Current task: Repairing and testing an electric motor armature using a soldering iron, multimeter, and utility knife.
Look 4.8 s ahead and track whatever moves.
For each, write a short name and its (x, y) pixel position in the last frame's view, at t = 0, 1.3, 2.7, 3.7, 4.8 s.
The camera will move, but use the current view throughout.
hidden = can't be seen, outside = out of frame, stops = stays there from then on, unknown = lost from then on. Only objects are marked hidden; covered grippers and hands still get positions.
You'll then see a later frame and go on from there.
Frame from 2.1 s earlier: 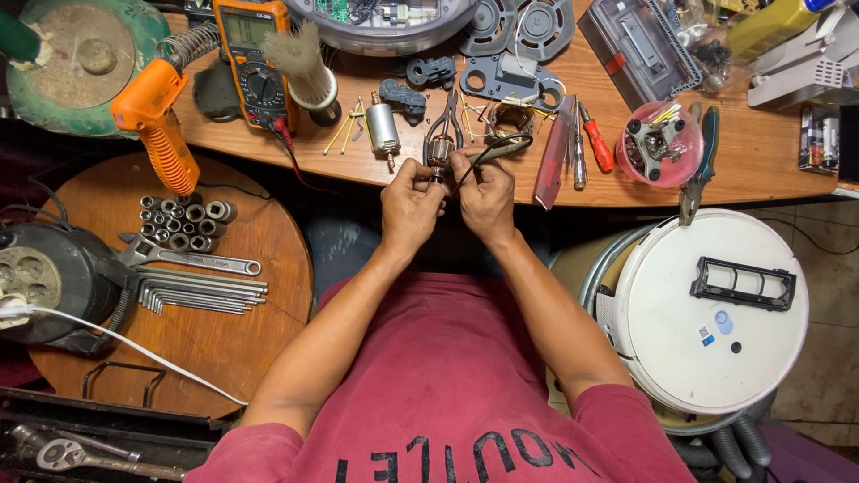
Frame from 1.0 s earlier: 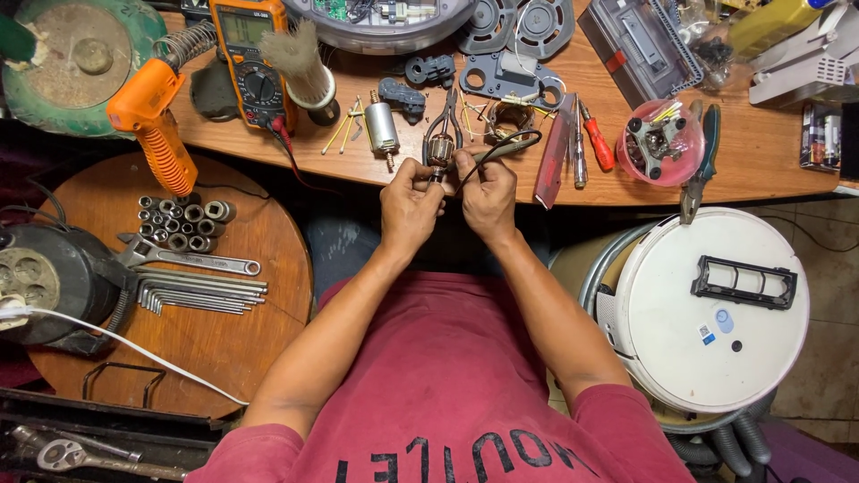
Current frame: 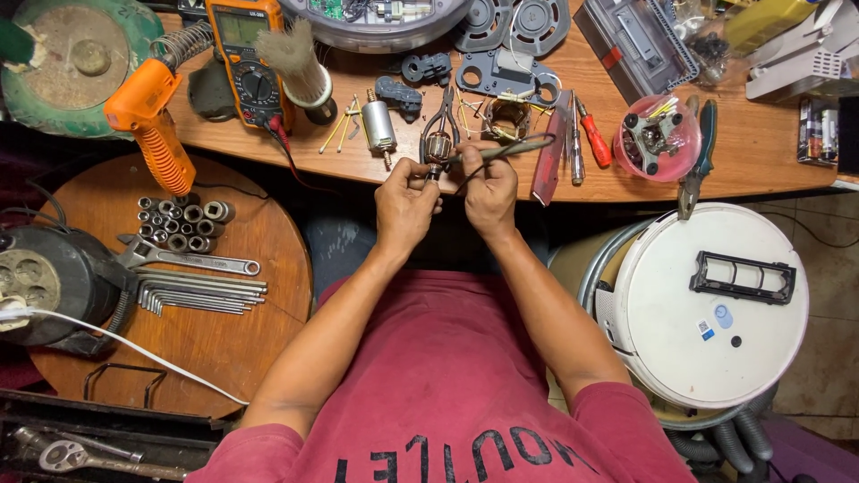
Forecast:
gray multimeter probe with black lead: (507, 150) (491, 166) (490, 162) (483, 162) (490, 158)

